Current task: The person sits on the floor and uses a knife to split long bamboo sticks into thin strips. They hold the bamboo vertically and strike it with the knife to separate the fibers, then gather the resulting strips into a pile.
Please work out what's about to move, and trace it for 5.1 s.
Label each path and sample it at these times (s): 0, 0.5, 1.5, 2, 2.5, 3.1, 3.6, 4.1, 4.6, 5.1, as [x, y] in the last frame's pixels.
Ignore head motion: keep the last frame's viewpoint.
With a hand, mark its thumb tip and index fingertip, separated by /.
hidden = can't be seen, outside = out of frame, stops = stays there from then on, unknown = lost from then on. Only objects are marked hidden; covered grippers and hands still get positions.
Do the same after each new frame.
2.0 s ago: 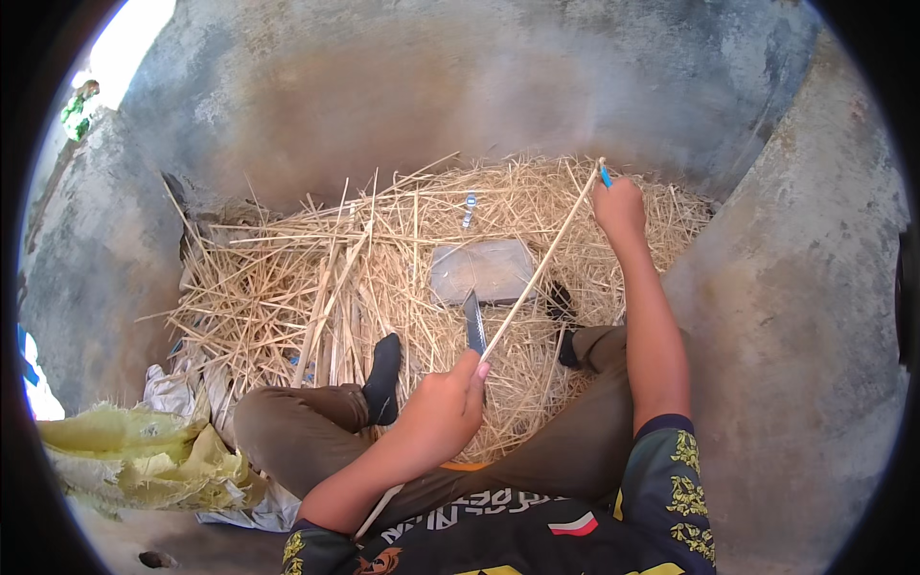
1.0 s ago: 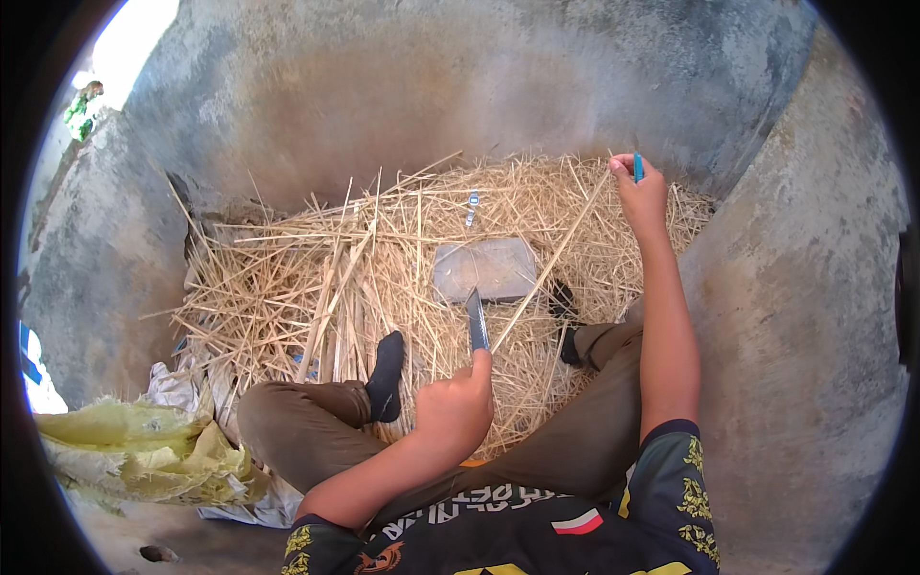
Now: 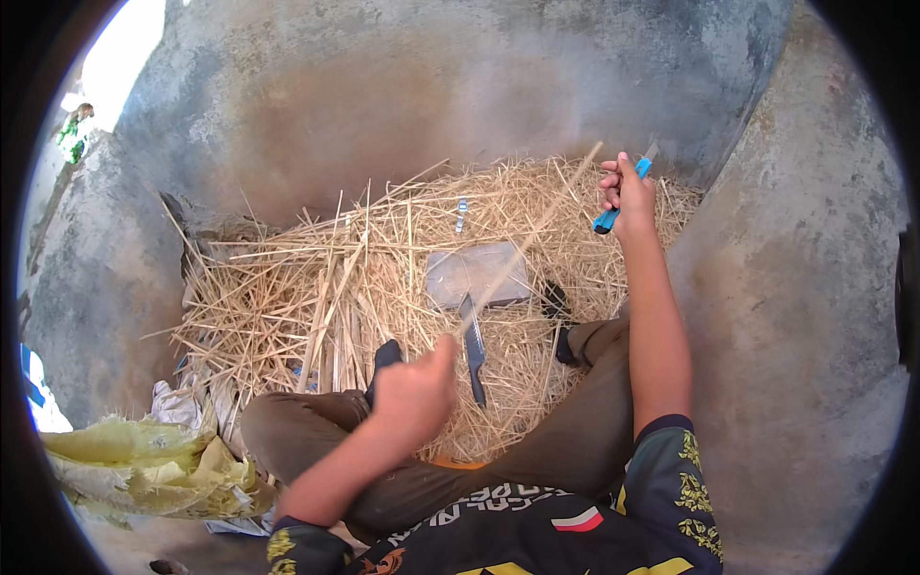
long thin bamboo stick: [477, 308] [138, 139] [461, 280] [527, 297] [509, 270] [425, 273] [444, 289] [470, 288] [409, 289] [391, 285]
blue utility cutter: [627, 191] [596, 188] [540, 231] [582, 204] [588, 196] [453, 310] [463, 240] [510, 192] [470, 274] [449, 316]
left hand: [446, 364]/[445, 354] [142, 180]/[143, 168] [458, 288]/[471, 274] [479, 362]/[457, 341] [472, 334]/[485, 357] [430, 343]/[445, 357] [448, 360]/[459, 374] [463, 360]/[476, 371] [437, 334]/[424, 321] [421, 333]/[421, 336]
right hand: [622, 155]/[604, 167] [576, 166]/[568, 188] [522, 193]/[504, 221] [558, 174]/[557, 206] [571, 169]/[554, 200] [434, 297]/[457, 302] [455, 224]/[476, 249] [505, 181]/[518, 200] [453, 263]/[444, 232] [442, 298]/[422, 280]

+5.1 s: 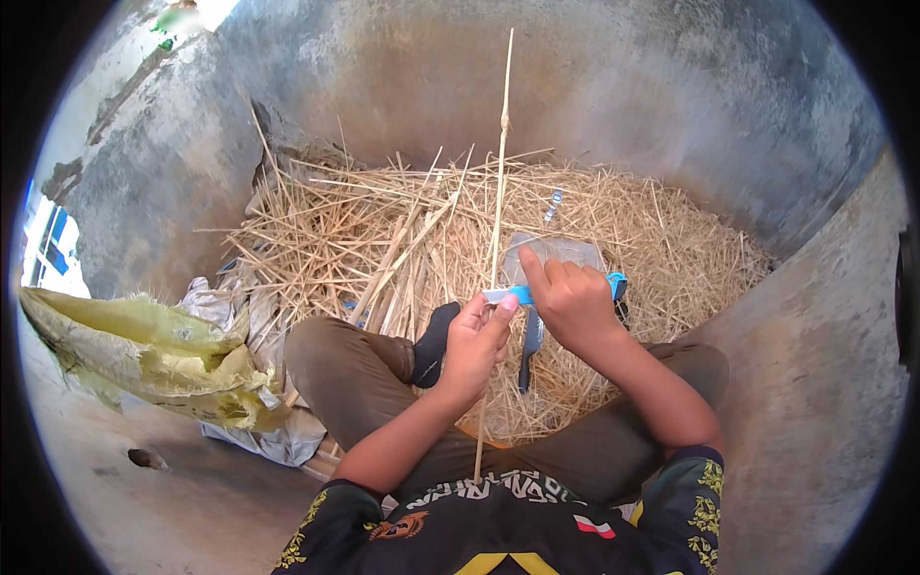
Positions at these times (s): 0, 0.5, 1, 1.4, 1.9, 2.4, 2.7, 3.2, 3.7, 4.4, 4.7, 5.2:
long thin bamboo stick: [496, 247] [501, 255] [494, 259] [417, 270] [512, 276] [490, 264] [505, 268] [489, 273] [452, 279] [542, 248] [539, 246] [549, 275]
blue utility cutter: [543, 293] [548, 292] [582, 262] [590, 261] [543, 309] [560, 298] [553, 309] [555, 303] [573, 287] [558, 284] [563, 266] [582, 263]
left hand: [512, 302]/[510, 305] [514, 308]/[515, 309] [511, 310]/[506, 314] [457, 275]/[454, 264] [509, 293]/[522, 309] [501, 291]/[512, 306] [512, 311]/[518, 316] [509, 310]/[507, 318] [482, 286]/[482, 302] [512, 309]/[526, 321] [510, 318]/[509, 327] [523, 330]/[528, 345]
right hand: [541, 274]/[528, 252] [545, 267]/[536, 252] [581, 247]/[576, 226] [585, 245]/[585, 232] [533, 302]/[523, 278] [553, 286]/[546, 269] [545, 299]/[536, 283] [549, 295]/[538, 278] [558, 270]/[563, 258] [547, 265]/[563, 279] [550, 243]/[562, 265] [575, 245]/[584, 264]

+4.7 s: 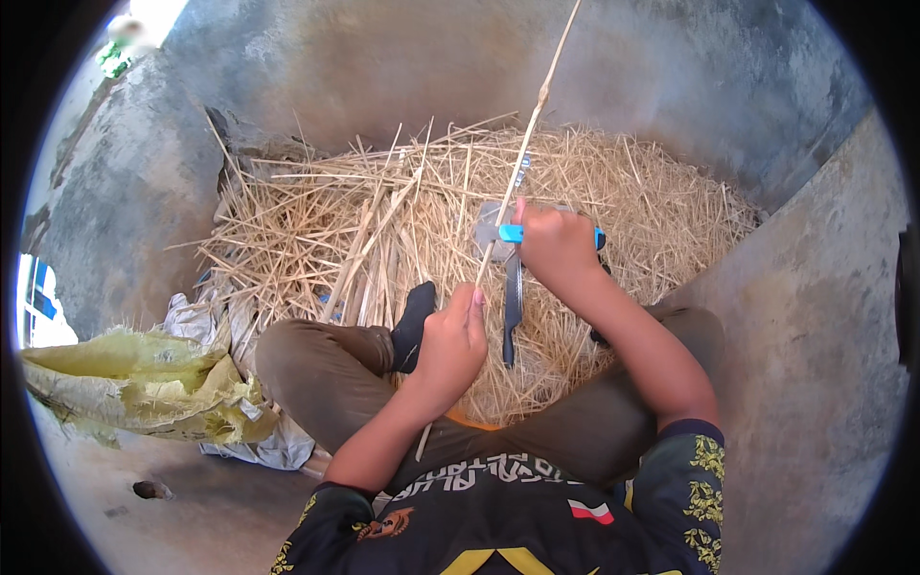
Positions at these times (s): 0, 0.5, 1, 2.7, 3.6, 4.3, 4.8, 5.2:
long thin bamboo stick: [502, 216] [517, 245] [538, 245] [562, 216] [533, 245] [520, 258] [532, 248] [531, 251]
blue utility cutter: [532, 234] [553, 229] [578, 186] [602, 201] [597, 175] [563, 204] [583, 178] [577, 196]
left hand: [478, 298]/[479, 307] [495, 308]/[502, 323] [511, 325]/[515, 345] [511, 316]/[517, 345] [499, 339]/[492, 334] [502, 327]/[502, 341] [505, 330]/[502, 345] [502, 330]/[503, 350]
right hand: [515, 211]/[531, 233] [543, 210]/[555, 230] [573, 170]/[581, 195] [593, 181]/[602, 200] [599, 170]/[601, 171] [560, 201]/[565, 204] [587, 185]/[591, 187] [575, 200]/[579, 202]

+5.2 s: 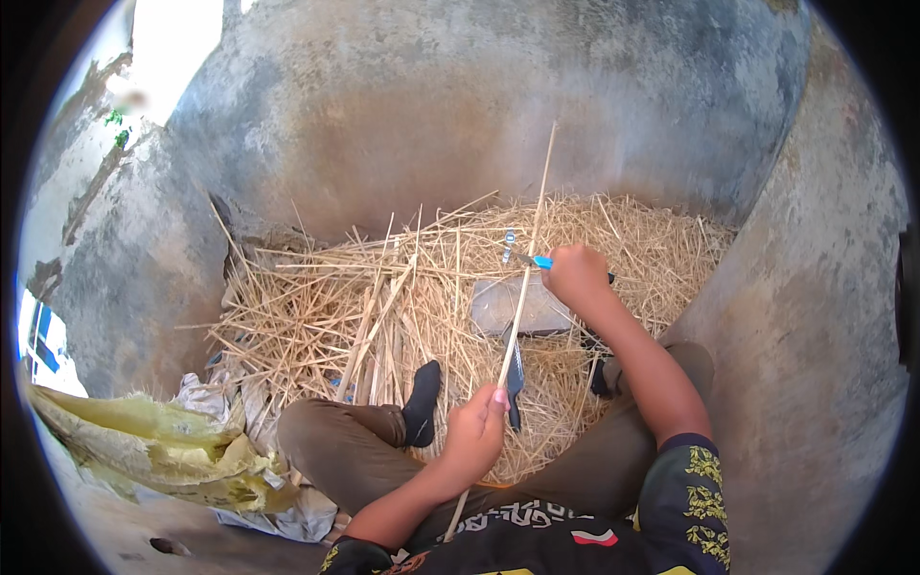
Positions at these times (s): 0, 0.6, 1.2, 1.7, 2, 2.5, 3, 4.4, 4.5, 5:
long thin bamboo stick: [516, 322] [521, 315] [518, 328] [432, 293] [386, 341] [316, 303] [349, 258] [340, 260] [342, 257] [347, 263]
blue utility cutter: [553, 266] [559, 251] [553, 254] [526, 307] [508, 404] [512, 391] [535, 372] [505, 374] [503, 382] [524, 364]
large black-handled knife: [515, 378] [515, 378] [515, 378] [515, 378] [515, 375] [512, 369] [510, 308] [491, 339] [490, 344] [503, 328]
left hand: [500, 394]/[503, 412] [499, 393]/[503, 414] [499, 394]/[504, 418] [432, 335]/[456, 331] [394, 313]/[417, 321] [334, 290]/[352, 332] [386, 249]/[398, 287] [357, 239]/[386, 274] [362, 240]/[390, 276] [373, 247]/[391, 280]
right hand: [551, 269]/[556, 271] [554, 256]/[562, 259] [546, 257]/[552, 261] [531, 317]/[534, 317] [502, 405]/[507, 401] [505, 391]/[517, 395] [508, 352]/[517, 369] [487, 360]/[498, 393] [483, 363]/[490, 395] [502, 348]/[503, 381]

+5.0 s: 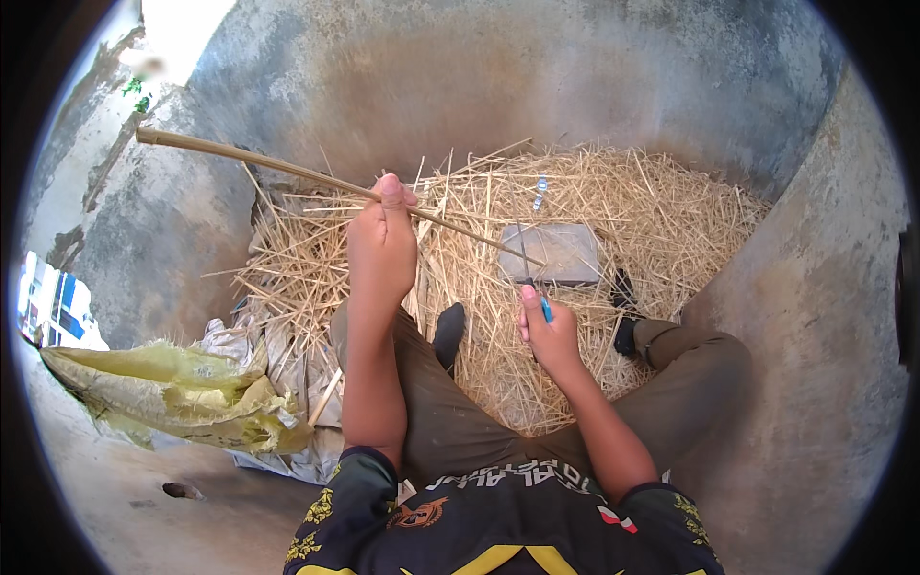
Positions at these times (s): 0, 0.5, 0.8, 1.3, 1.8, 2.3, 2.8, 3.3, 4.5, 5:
long thin bamboo stick: [367, 194] [376, 196] [372, 201] [383, 214] [425, 157] [455, 134] [456, 126] [441, 130] [427, 134] [429, 128]
blue utility cutter: [546, 310] [580, 296] [567, 302] [582, 307] [552, 303] [579, 309] [558, 297] [562, 298] [562, 294] [607, 309]
large black-handled knife: [526, 269] [554, 249] [530, 277] [539, 274] [533, 272] [564, 226] [523, 251] [528, 251] [523, 252] [565, 230]
left hand: [393, 178]/[412, 213] [426, 192]/[438, 212] [420, 194]/[427, 200] [443, 208]/[445, 212] [463, 159]/[469, 184] [437, 112]/[469, 160] [443, 115]/[475, 161] [445, 123]/[475, 168] [433, 125]/[460, 167] [423, 122]/[457, 164]
right hand: [525, 291]/[524, 326] [558, 270]/[554, 311] [543, 280]/[549, 321] [554, 285]/[568, 321] [536, 291]/[548, 309] [560, 278]/[550, 299] [546, 280]/[545, 312] [547, 286]/[545, 310] [543, 279]/[556, 314] [587, 278]/[575, 303]

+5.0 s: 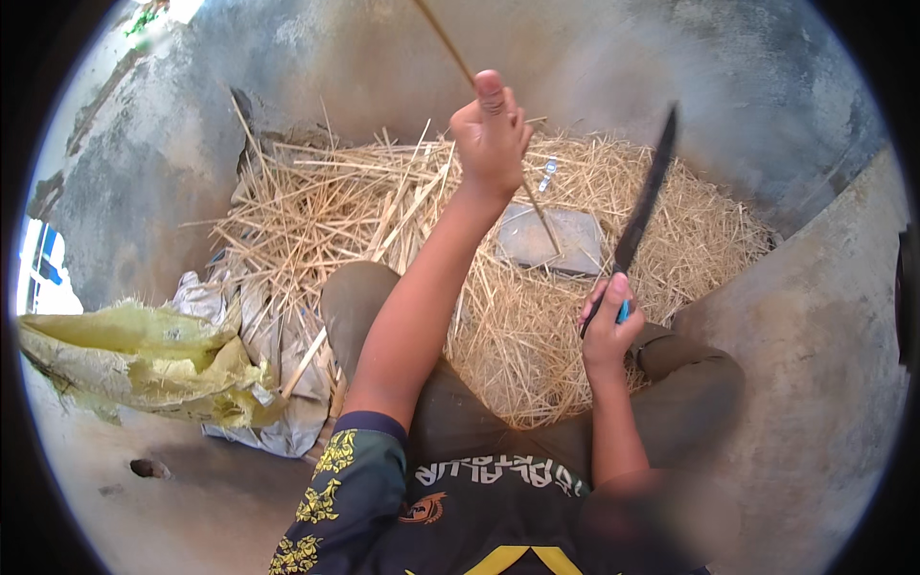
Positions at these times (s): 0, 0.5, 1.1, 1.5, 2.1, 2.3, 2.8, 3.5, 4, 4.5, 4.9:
long thin bamboo stick: [476, 88] [482, 95] [484, 89] [474, 93] [461, 92] [457, 97] [461, 97] [470, 89] [450, 87] [492, 97] [455, 81]
blue utility cutter: [622, 312] [597, 290] [592, 295] [592, 295] [573, 299] [598, 297] [584, 318] [590, 292] [575, 297] [610, 296] [568, 285]
large black-handled knife: [631, 234] [570, 249] [578, 236] [570, 246] [552, 257] [584, 235] [573, 244] [558, 257] [553, 251] [597, 224] [542, 251]
left hand: [474, 79]/[497, 133] [487, 90]/[507, 143] [480, 85]/[499, 143] [465, 93]/[494, 150] [440, 100]/[480, 149] [443, 104]/[480, 152] [445, 102]/[483, 151] [456, 93]/[490, 145] [445, 95]/[480, 145] [476, 105]/[501, 158] [444, 90]/[479, 142]
right hand: [608, 277]/[589, 301] [585, 263]/[571, 299] [583, 269]/[569, 304] [581, 270]/[567, 308] [576, 282]/[562, 312] [586, 274]/[572, 308] [585, 292]/[570, 323] [572, 269]/[566, 309] [557, 282]/[562, 312] [587, 264]/[571, 295] [550, 266]/[550, 304]

